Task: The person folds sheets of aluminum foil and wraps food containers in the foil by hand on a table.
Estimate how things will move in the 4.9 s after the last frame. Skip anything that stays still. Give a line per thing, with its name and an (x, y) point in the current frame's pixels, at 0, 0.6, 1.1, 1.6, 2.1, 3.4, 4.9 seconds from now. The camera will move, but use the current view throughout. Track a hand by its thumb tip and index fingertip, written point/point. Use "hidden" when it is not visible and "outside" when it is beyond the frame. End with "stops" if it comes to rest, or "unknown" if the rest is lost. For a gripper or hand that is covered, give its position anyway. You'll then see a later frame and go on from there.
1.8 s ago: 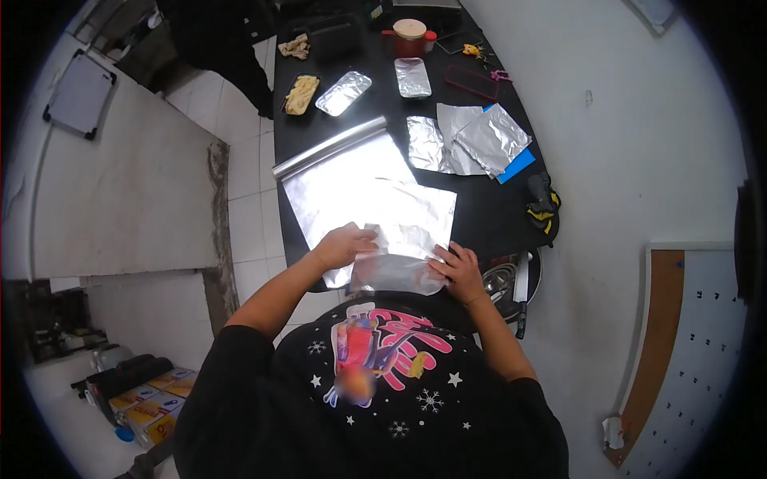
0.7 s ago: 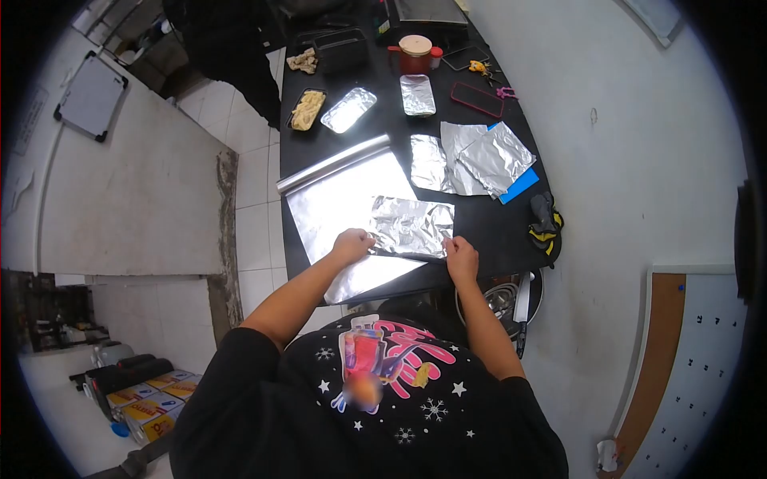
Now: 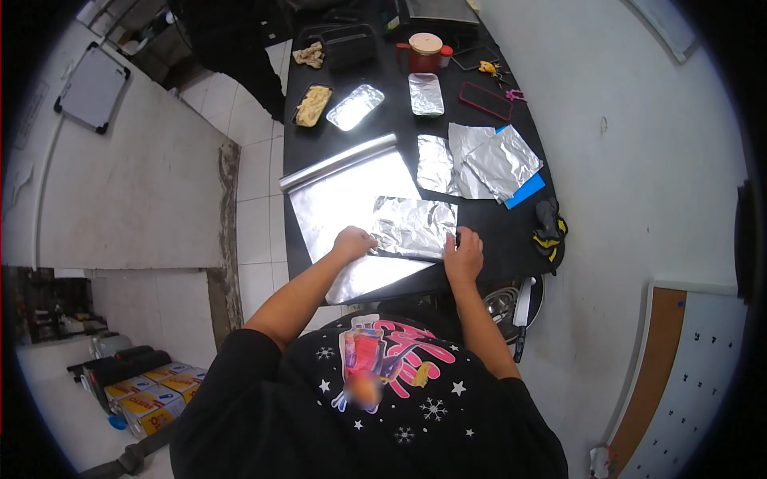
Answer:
left hand: (377, 245)/(369, 248) (373, 216)/(374, 208) (380, 205)/(384, 197) (390, 238)/(386, 217) (391, 254)/(385, 213) (381, 255)/(386, 214) (381, 212)/(377, 202)
right hand: (446, 236)/(455, 233) (394, 248)/(396, 226) (394, 250)/(396, 228) (399, 268)/(399, 244) (406, 281)/(409, 258) (415, 273)/(419, 249) (424, 269)/(420, 264)

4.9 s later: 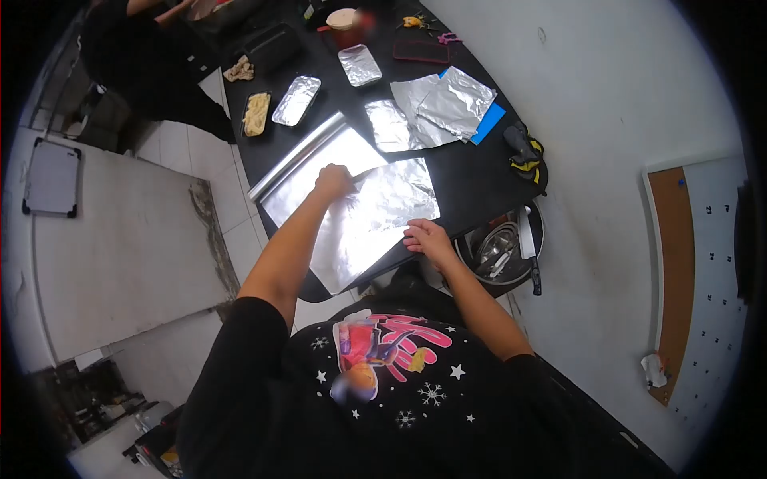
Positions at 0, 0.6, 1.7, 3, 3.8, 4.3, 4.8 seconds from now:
aluminum foil sheet: (389, 198) (398, 236) (356, 253) (394, 237) (470, 197) (471, 204) (454, 203)
left hand: (353, 189)/(346, 181) (376, 252)/(371, 252) (327, 272)/(343, 269) (378, 255)/(378, 234) (442, 181)/(446, 186) (458, 200)/(454, 198) (403, 170)/(400, 152)
right hand: (411, 228)/(407, 225) (420, 212)/(417, 224) (336, 296)/(346, 285) (385, 230)/(390, 242) (452, 207)/(460, 214) (472, 197)/(474, 192) (498, 220)/(496, 219)

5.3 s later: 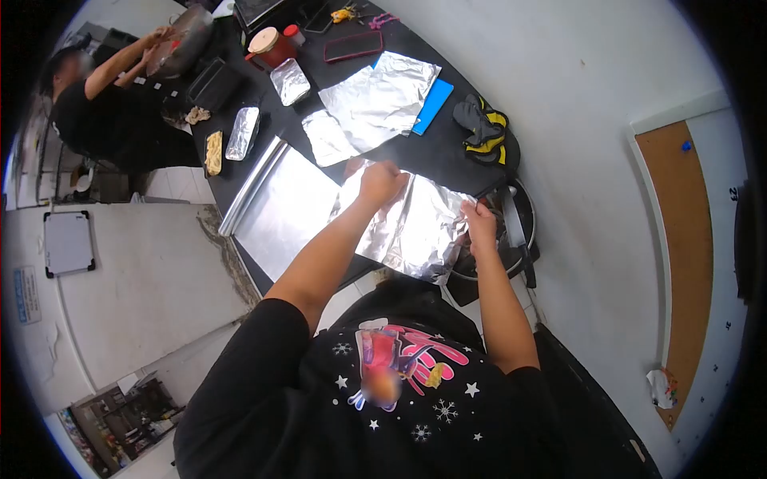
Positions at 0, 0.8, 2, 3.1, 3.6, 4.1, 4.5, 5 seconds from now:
aluminum foil sheet: (405, 219) (405, 222) (402, 225) (406, 220) (422, 226) (432, 231) stops
left hand: (405, 177)/(395, 177) (410, 176)/(396, 179) (411, 176)/(395, 179) (398, 201)/(402, 178) (397, 200)/(402, 178) (391, 212)/(395, 188) unknown
right hand: (464, 201)/(461, 210) (466, 208)/(461, 213) (459, 221)/(452, 231) (470, 215)/(458, 221) (467, 227)/(456, 236) (459, 237)/(452, 248) (457, 245)/(449, 255) (458, 246)/(447, 256)

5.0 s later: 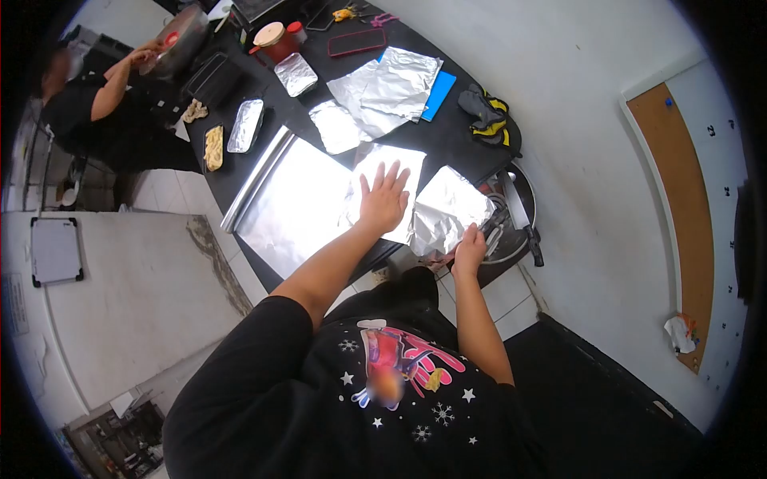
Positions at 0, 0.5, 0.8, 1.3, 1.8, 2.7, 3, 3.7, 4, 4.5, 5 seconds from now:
aluminum foil sheet: (451, 212) (451, 216) (453, 210) (455, 214) (480, 224) (385, 187) (401, 182) (404, 105) (409, 106) (404, 109) (445, 105)
aluminum foil half sheet: (388, 186) (388, 184) (388, 183) (386, 181) (387, 181) hidden hidden hidden hidden (405, 101) (405, 101)
black food container of pasta: (213, 147) (213, 147) (213, 147) (213, 147) (213, 147) (213, 147) (213, 147) (213, 147) (213, 146) (215, 143) (214, 171)
right hand: (472, 225)/(461, 237) (473, 230)/(466, 231) (472, 228)/(465, 233) (476, 234)/(466, 243) (499, 242)/(492, 252) (410, 196)/(418, 205) (418, 202)/(417, 196) (430, 116)/(432, 123) (440, 114)/(447, 122) (425, 116)/(425, 124) (470, 118)/(468, 125)

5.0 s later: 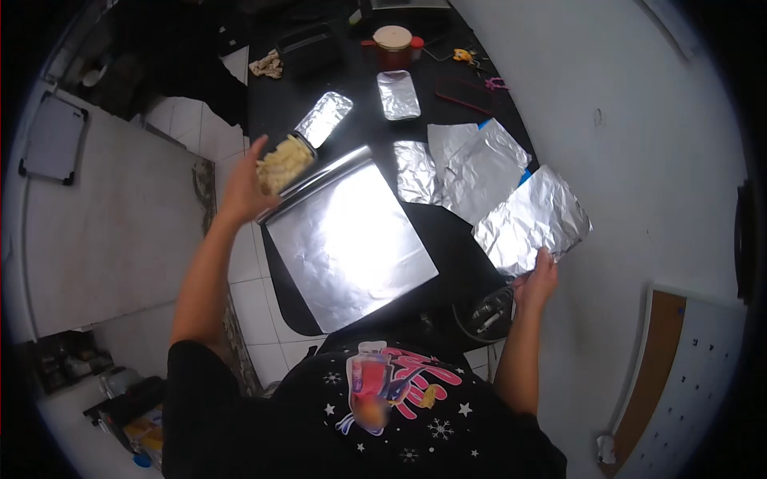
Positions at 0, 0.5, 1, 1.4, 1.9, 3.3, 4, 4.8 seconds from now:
aluminum foil sheet: (532, 223) (561, 249) (488, 267) (475, 272) (473, 270) (473, 262) (476, 260) (474, 271)
black food container of pasta: (284, 165) (464, 277) (459, 277) hidden hidden (471, 270) (477, 264) (474, 272)
left hand: (277, 198)/(265, 137) (440, 292)/(473, 258) (454, 260)/(445, 223) (441, 270)/(427, 230) (438, 267)/(431, 236) (468, 285)/(475, 255) (472, 290)/(478, 258) (459, 294)/(476, 256)
right hand: (546, 247)/(540, 249) (568, 275)/(567, 268) (500, 297)/(505, 282) (494, 293)/(514, 274) (503, 283)/(510, 267) (472, 282)/(479, 256) (476, 280)/(484, 257) (474, 294)/(484, 259)

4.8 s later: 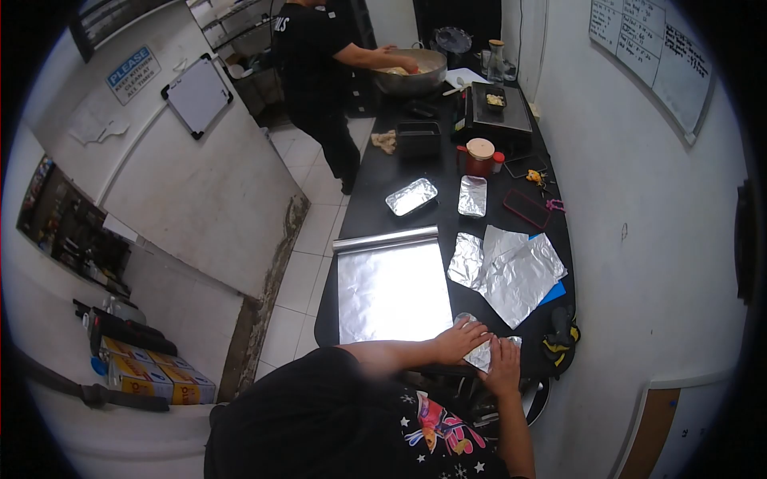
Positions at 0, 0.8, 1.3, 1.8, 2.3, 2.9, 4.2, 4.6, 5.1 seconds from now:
left hand: (466, 365)/(490, 334) (467, 359)/(490, 330) (463, 359)/(484, 330) (462, 362)/(484, 328) (463, 358)/(477, 312) (459, 357)/(474, 313) (459, 349)/(468, 309) (443, 340)/(460, 308) (510, 333)/(511, 333)
right hand: (480, 370)/(496, 338) (486, 368)/(501, 336) (482, 374)/(505, 337) (482, 376)/(509, 340) (484, 367)/(512, 339) (483, 366)/(513, 340) (482, 364)/(512, 337) (507, 380)/(530, 351) (508, 374)/(508, 368)

